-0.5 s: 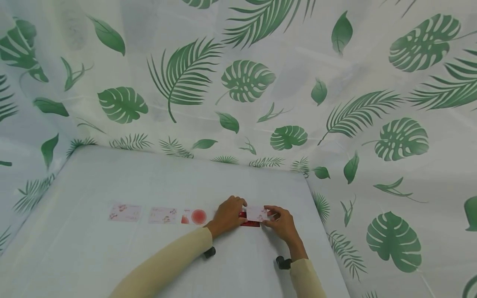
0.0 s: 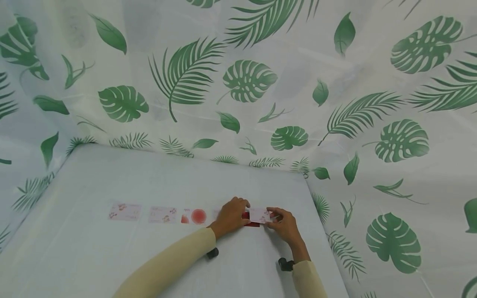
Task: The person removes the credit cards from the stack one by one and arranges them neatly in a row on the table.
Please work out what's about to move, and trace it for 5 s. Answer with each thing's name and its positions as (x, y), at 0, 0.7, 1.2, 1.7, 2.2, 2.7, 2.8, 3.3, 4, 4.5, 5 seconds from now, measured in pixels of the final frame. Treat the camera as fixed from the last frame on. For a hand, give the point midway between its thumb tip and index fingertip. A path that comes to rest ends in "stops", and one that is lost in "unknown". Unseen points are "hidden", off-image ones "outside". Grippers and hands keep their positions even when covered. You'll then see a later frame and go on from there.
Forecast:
pale pink floral card: (260, 215) (264, 217) (267, 218) stops
left hand: (258, 213) (262, 216) (265, 217) (268, 217) (268, 218) (268, 219) (268, 219) (269, 218) (267, 210) (265, 209) (260, 208)
right hand: (274, 216) (279, 218) (282, 219) (285, 220) (286, 220) (286, 221) (286, 221) (287, 221) (281, 208) (275, 205) (268, 204)

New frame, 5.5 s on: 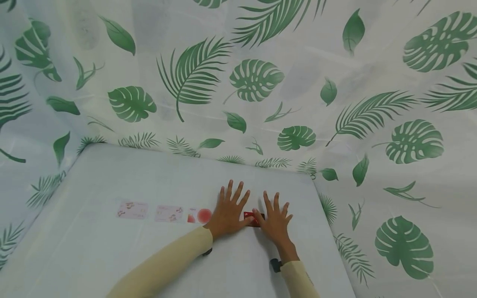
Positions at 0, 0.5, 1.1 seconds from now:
left hand: (259, 204) (250, 201) (239, 199)
right hand: (267, 201) (260, 199) (251, 199)

